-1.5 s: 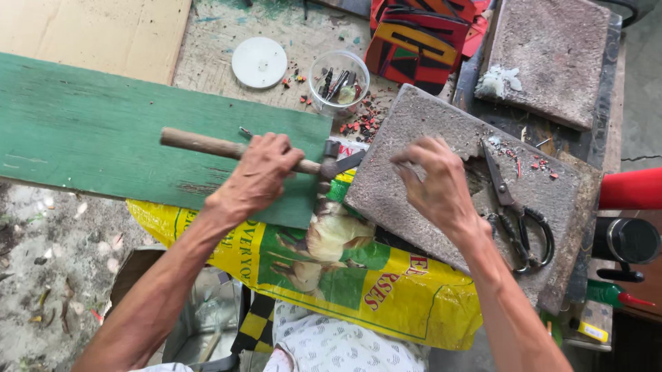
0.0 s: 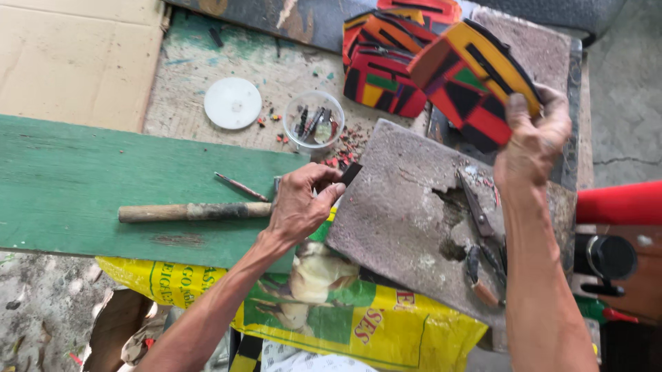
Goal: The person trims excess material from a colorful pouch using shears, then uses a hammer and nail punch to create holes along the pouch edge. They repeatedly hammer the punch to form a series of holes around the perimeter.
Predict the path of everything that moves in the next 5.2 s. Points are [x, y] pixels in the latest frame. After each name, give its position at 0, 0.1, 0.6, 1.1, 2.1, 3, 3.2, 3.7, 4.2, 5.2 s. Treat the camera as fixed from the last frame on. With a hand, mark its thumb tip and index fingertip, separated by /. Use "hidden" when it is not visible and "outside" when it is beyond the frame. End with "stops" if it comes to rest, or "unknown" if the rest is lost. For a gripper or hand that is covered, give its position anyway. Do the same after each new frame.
large black-handled shears: [483, 229] [483, 229] [483, 229] [483, 229] [483, 229] [483, 229] [483, 229] [483, 229] [483, 229] [471, 266]
colorful patchwork pouch with yellow top: [478, 87] [486, 100] [451, 217] [430, 260] [430, 237] [400, 242] [401, 239] [400, 242] [408, 231] [376, 264]
flat dark steel blade: [349, 176] [352, 184] [356, 209] [361, 246] stops
left hand: [340, 188]/[339, 178] [346, 190]/[343, 182] [406, 198]/[395, 170] [394, 232]/[400, 228] [357, 180]/[388, 205] [357, 220]/[367, 200] [344, 206]/[369, 218] [353, 252]/[368, 220] [392, 265]/[420, 234] [379, 250]/[407, 233]
right hand: [517, 91]/[535, 82] [525, 111]/[539, 104] [492, 219]/[491, 200] [480, 254]/[464, 237] [467, 242]/[463, 223] [449, 260]/[449, 246] [445, 243]/[446, 225] [445, 247]/[442, 227] [436, 252]/[441, 231] [446, 308]/[449, 297]

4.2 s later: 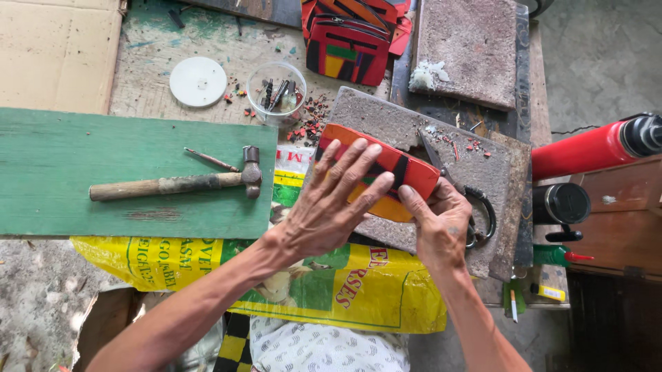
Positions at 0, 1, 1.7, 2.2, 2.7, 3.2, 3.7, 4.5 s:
large black-handled shears: [449, 184] [436, 204] [410, 214] [416, 258] [384, 262] [385, 262] [384, 264] [389, 272]
colorful patchwork pouch with yellow top: [376, 172] [350, 206] [350, 196] [341, 215] [353, 239] [353, 239] [355, 240] [360, 239]
left hand: [365, 207]/[385, 168] [350, 191]/[377, 178] [356, 190]/[368, 167] [346, 201]/[353, 185] [358, 221]/[365, 205] [358, 221]/[364, 209] [360, 221]/[368, 210] [363, 221]/[373, 211]
right hand: [405, 191]/[408, 173] [423, 248]/[425, 240] [378, 242]/[383, 238] [390, 272]/[401, 279] [374, 291]/[374, 289] [373, 290]/[378, 291] [373, 281]/[378, 290] [381, 282]/[378, 286]

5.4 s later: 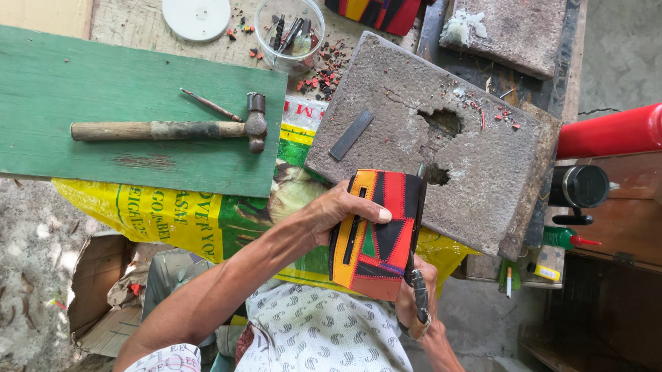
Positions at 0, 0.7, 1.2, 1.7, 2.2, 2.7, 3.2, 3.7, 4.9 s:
large black-handled shears: [414, 258] [472, 223] [465, 200] [480, 200] [465, 202] [495, 206] [478, 201] [409, 252] [409, 244]
colorful patchwork pouch with yellow top: [376, 234] [394, 231] [352, 165] [351, 178] [337, 224] [374, 173] [376, 174] [361, 149] [363, 151]
left hand: [385, 216]/[393, 202] [354, 193]/[359, 147] [370, 192]/[371, 170] [355, 222]/[350, 198] [355, 205]/[380, 172] [381, 189]/[381, 188] [385, 192]/[410, 187] [379, 172]/[394, 168] [381, 172]/[394, 170]
right hand: [395, 268]/[389, 260] [427, 254]/[414, 235] [409, 215]/[402, 210] [404, 214]/[413, 218] [420, 230]/[425, 247] [433, 224]/[428, 214] [422, 209]/[423, 205] [378, 264]/[376, 264] [382, 254]/[378, 263]

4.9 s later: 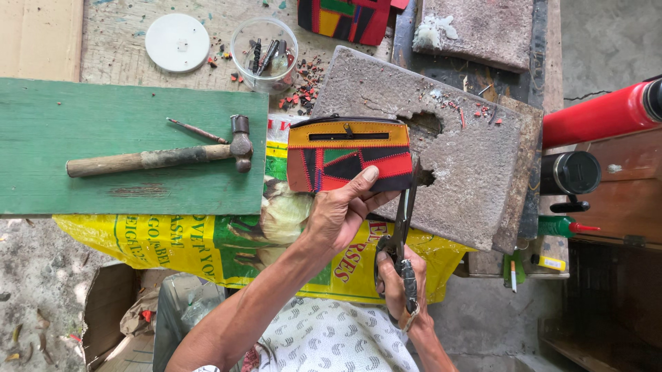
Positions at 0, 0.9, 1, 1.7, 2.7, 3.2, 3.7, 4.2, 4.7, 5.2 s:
large black-handled shears: [400, 238] [489, 172] [481, 166] [481, 160] stops
colorful patchwork pouch with yellow top: [349, 155] [393, 135] [393, 135] [394, 142] [404, 141] [393, 130] [376, 124] stops
flat dark steel blade: [350, 131] [350, 131] [350, 131] [328, 139] [328, 111] [324, 112] [304, 94] [316, 112] [318, 113] [318, 122]
left hand: [367, 173]/[381, 170] [388, 273]/[397, 258] [344, 221]/[341, 204] [324, 158]/[315, 140] [316, 124]/[316, 118] [313, 126]/[310, 120] [304, 117]/[306, 110] [323, 132]/[320, 123] [322, 135]/[314, 127] [330, 138]/[320, 132]
right hand: [381, 254]/[379, 263] [478, 197]/[505, 183] [475, 199]/[504, 177] [411, 134]/[430, 122] [426, 150]/[439, 147] [412, 137]/[424, 129] [386, 139]/[405, 117] stops

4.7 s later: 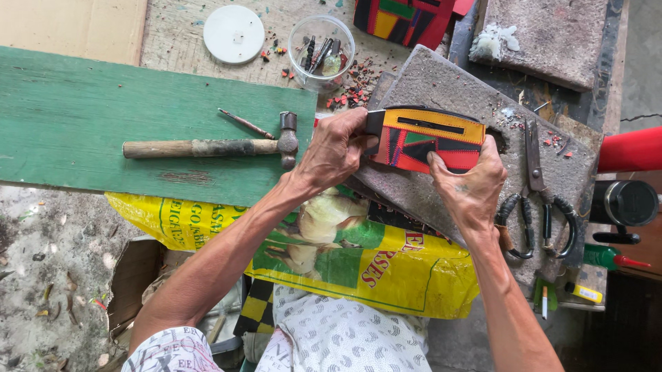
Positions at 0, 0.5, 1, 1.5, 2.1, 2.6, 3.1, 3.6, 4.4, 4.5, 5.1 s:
ball-peen hammer with wooden handle: [215, 148] [215, 148] [215, 148] [215, 148] [215, 148] [215, 148] [221, 151] [295, 211] [446, 221] [448, 211] [485, 168]
flat dark steel blade: [373, 122] [373, 131] [365, 128] [367, 125] [372, 127] [379, 137] [389, 139] [386, 137] [384, 140] [384, 141] [381, 146]
left hand: [368, 142]/[363, 132] [377, 146]/[369, 139] [351, 139]/[352, 120] [372, 141]/[362, 134] [377, 144]/[368, 138] [370, 154]/[379, 135] [381, 152]/[381, 141] [377, 153]/[382, 140] [369, 159]/[378, 141] [368, 160]/[377, 142] [368, 154]/[376, 142]
right hand: [431, 154]/[457, 139] [432, 154]/[458, 137] [429, 154]/[462, 142] [428, 154]/[458, 140] [428, 154]/[457, 140] [443, 169]/[487, 149] [230, 184]/[228, 140] [285, 219]/[293, 192] [441, 246]/[452, 221] [442, 232]/[451, 207] [459, 180]/[476, 168]

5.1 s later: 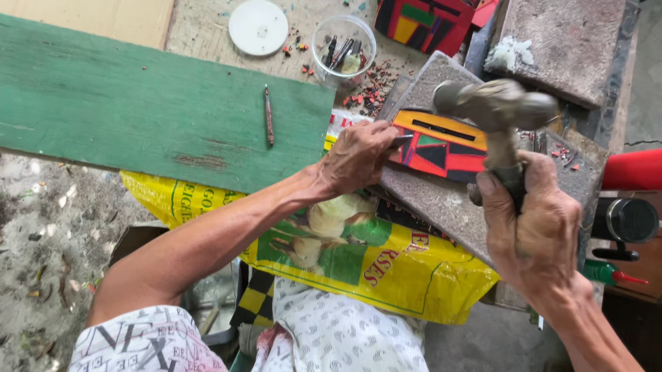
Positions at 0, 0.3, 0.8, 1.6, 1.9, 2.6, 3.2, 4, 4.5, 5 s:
ball-peen hammer with wooden handle: [506, 165] [496, 151] [537, 154] [472, 148] [445, 171] [449, 167] [449, 161] [480, 149] [479, 142] [516, 150]
colorful patchwork pouch with yellow top: [439, 145] [439, 145] [439, 145] [439, 145] [439, 145] [442, 156] [441, 153] [440, 165] stops
flat dark steel blade: [400, 141] [402, 137] [401, 135] [399, 138] [398, 149] [405, 96] [394, 106] [405, 128] stops
left hand: [386, 149]/[395, 137] [385, 149]/[391, 136] [381, 154]/[391, 138] [382, 154]/[395, 140] [381, 155]/[390, 145] [416, 111]/[411, 109] [400, 120]/[397, 111] [402, 135]/[393, 135] [398, 137]/[390, 136] [400, 139]/[391, 140]
right hand: [481, 175]/[497, 165] [491, 169]/[509, 160] [513, 168]/[537, 169] [467, 171]/[484, 175] [444, 188]/[462, 183] [447, 187]/[464, 180] [447, 183]/[463, 177] [468, 156]/[486, 149] [473, 158]/[493, 150] [494, 155]/[519, 146]

